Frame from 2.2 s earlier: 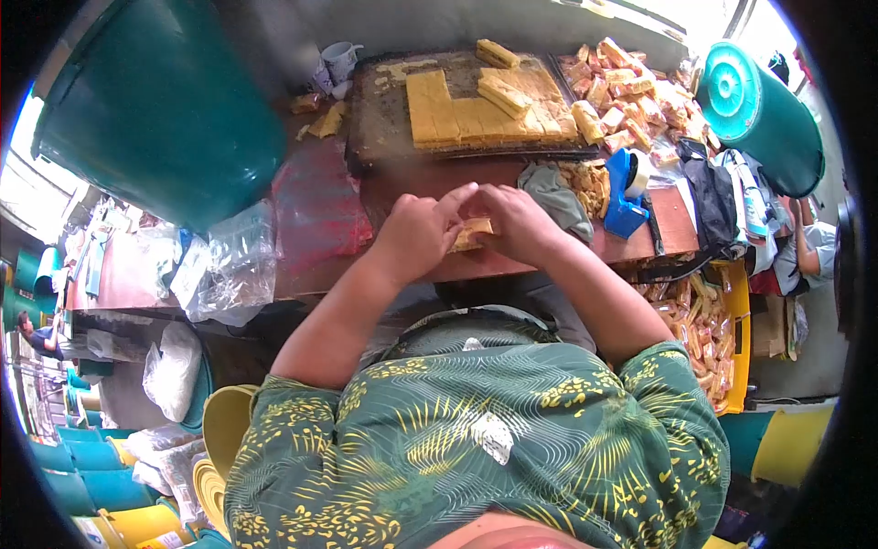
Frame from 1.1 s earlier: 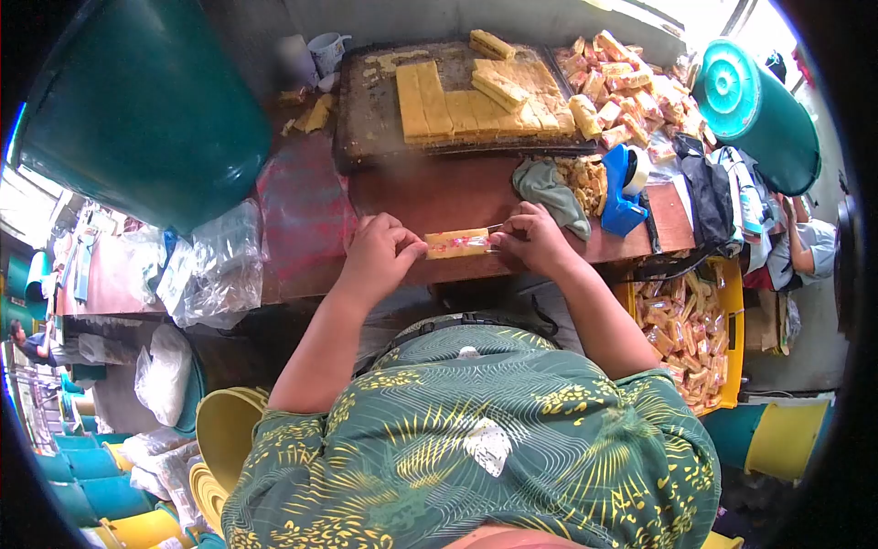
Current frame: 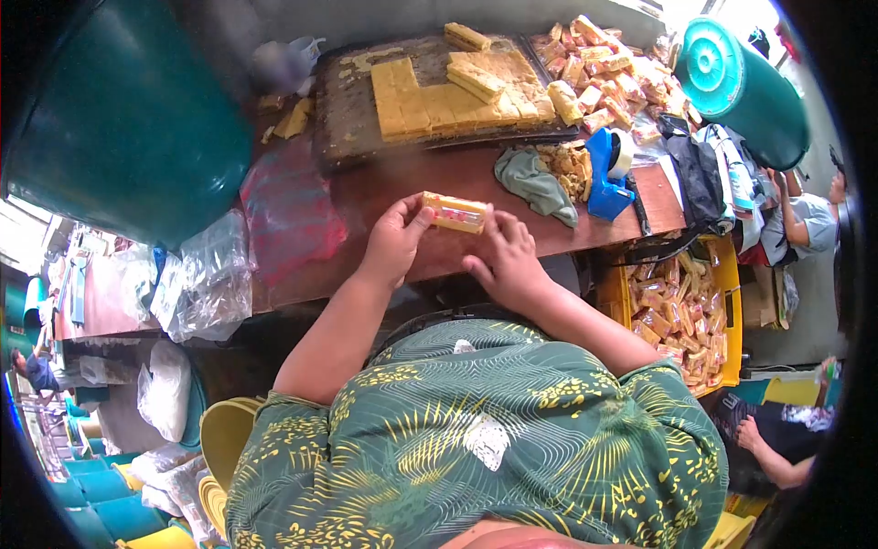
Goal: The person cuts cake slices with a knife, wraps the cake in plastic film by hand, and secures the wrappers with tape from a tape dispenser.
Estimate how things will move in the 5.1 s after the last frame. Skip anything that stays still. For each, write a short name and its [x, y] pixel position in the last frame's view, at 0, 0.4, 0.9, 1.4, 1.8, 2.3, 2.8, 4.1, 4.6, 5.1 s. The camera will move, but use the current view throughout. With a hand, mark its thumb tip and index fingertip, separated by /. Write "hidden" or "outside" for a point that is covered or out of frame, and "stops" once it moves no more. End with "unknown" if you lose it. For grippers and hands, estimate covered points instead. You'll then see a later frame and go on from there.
yellow cake slice in printed plastic film: [454, 213] [486, 234] [491, 245] stops
left hand: [430, 211]/[431, 196] [485, 256]/[478, 209] [494, 276]/[483, 213] stops
right hand: [469, 260]/[483, 209] [492, 269]/[488, 256] [635, 179]/[639, 161] [623, 149]/[621, 132] [621, 132]/[616, 129] [626, 156]/[623, 140] [623, 172]/[626, 151] [617, 220]/[624, 217] [628, 208]/[624, 214] [618, 209]/[619, 217]

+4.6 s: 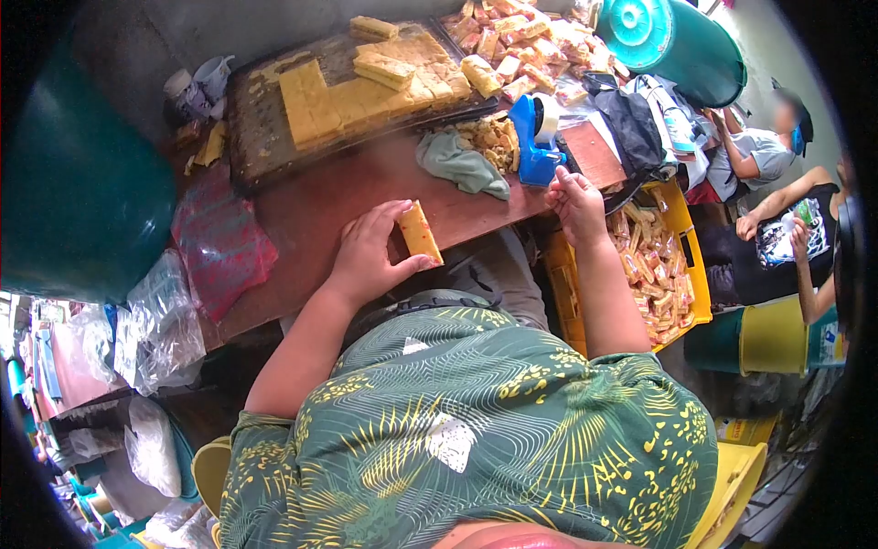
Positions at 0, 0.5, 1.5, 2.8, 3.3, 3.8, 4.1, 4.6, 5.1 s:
yellow cake slice in printed plastic film: [420, 235] [420, 234] [418, 233] [426, 233] [418, 236] [422, 239] outside hidden hidden
yellow cake slice: [384, 70] [384, 70] [384, 70] [384, 70] [384, 70] [384, 70] [384, 70] [382, 71] [402, 68]
clear plastic film sheet with red print: hidden hidden hidden hidden hidden hidden hidden [213, 223] [237, 227]
left hand: [430, 264]/[408, 205] [428, 263]/[407, 203] [425, 258]/[407, 202] [412, 251]/[396, 225] [416, 256]/[399, 230] [414, 266]/[403, 239] [243, 236]/[228, 230] [248, 247]/[234, 248] [239, 242]/[231, 244]
right hand: [562, 170]/[558, 177] [551, 173]/[554, 181] [444, 274]/[447, 262] [548, 152]/[554, 162] [422, 229]/[438, 234] [450, 257]/[448, 236] [502, 39]/[513, 25] [375, 58]/[390, 42] [402, 72]/[411, 30]

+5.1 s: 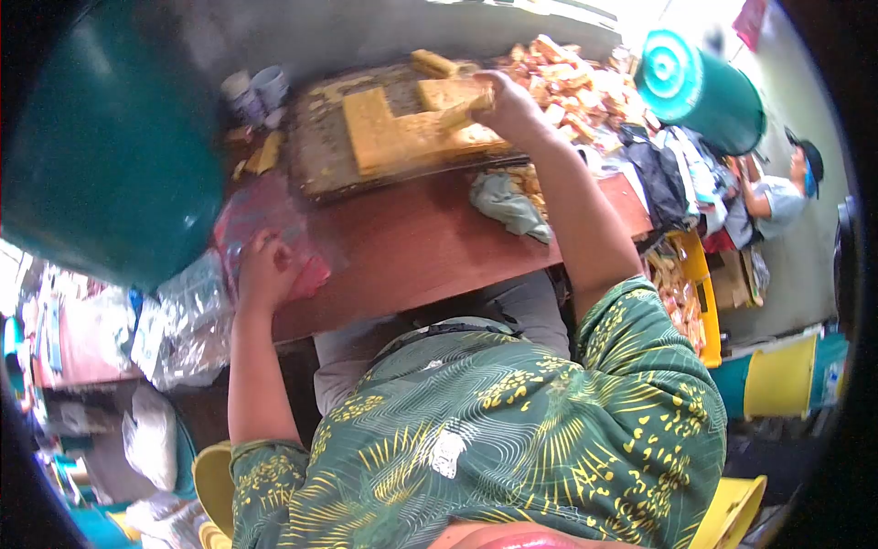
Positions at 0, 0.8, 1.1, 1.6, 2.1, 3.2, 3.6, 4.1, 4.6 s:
yellow cake slice: [466, 110] [524, 179] [523, 206] [456, 245] [431, 267] stops
clear plastic film sheet with red print: [295, 240] [470, 259] [438, 257] [418, 277] [433, 281] [439, 286] stops
left hand: [289, 255]/[281, 255] [477, 296]/[467, 270] [417, 279]/[394, 244] [404, 297]/[383, 240] [401, 303]/[386, 237] [397, 226]/[388, 224] [399, 223]/[388, 219] [413, 222]/[400, 219] [414, 232]/[404, 225]
right hand: [468, 114]/[478, 74] [530, 194]/[522, 173] [531, 218]/[520, 195] [466, 265]/[454, 229] [444, 285]/[427, 254] [445, 281]/[439, 266] [514, 220]/[521, 212] [444, 280]/[440, 266] [539, 244]/[540, 203]

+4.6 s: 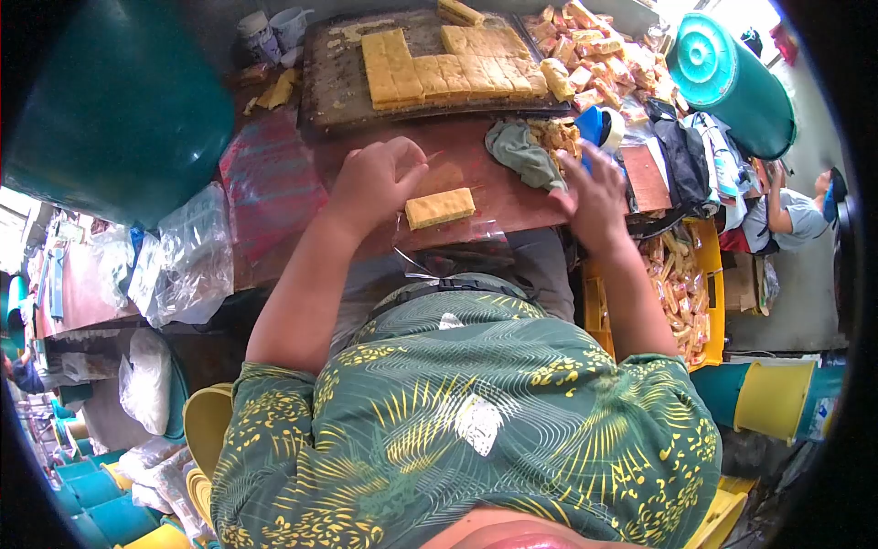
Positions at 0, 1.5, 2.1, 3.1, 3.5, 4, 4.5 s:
yellow cake slice: [440, 209] [450, 200] [441, 219] [436, 222] [434, 223] [438, 217] [474, 207]
clear plastic film sheet with red print: [444, 228] [456, 203] [444, 220] [439, 222] [436, 222] [441, 216] [477, 206]
left hand: [423, 167]/[414, 159] [437, 203]/[449, 172] [428, 229]/[428, 194] [391, 228]/[383, 223] [392, 235]/[390, 228] [412, 242]/[404, 215] [452, 209]/[463, 180]
right hand: [554, 199]/[559, 155] [465, 205]/[469, 196] [461, 220]/[472, 213] [474, 216]/[482, 206] [481, 228]/[475, 217] [469, 246]/[470, 216] [487, 246]/[481, 237]

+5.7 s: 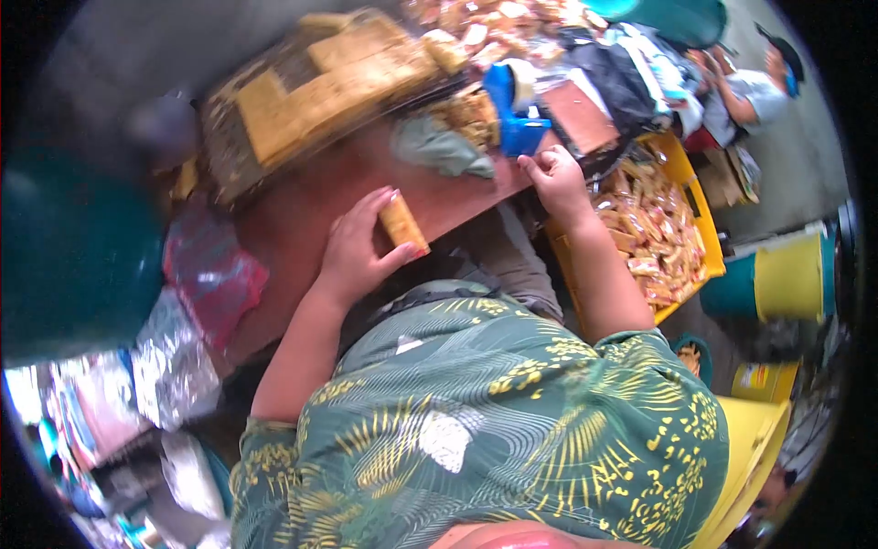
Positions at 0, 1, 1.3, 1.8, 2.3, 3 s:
yellow cake slice: [403, 225] [404, 226] [419, 228] [409, 226] [393, 238] outside
clear plastic film sheet with red print: [403, 225] [404, 226] [419, 228] [409, 226] [393, 238] outside
left hand: [415, 250]/[389, 195] [386, 241]/[386, 193] [396, 243]/[385, 220] [398, 243]/[383, 225] [400, 255]/[380, 230] [298, 197]/[288, 185]
right hand: [521, 161]/[528, 170] [426, 257]/[411, 217] [540, 111]/[549, 106] [549, 149]/[553, 159] [390, 245]/[412, 230] outside

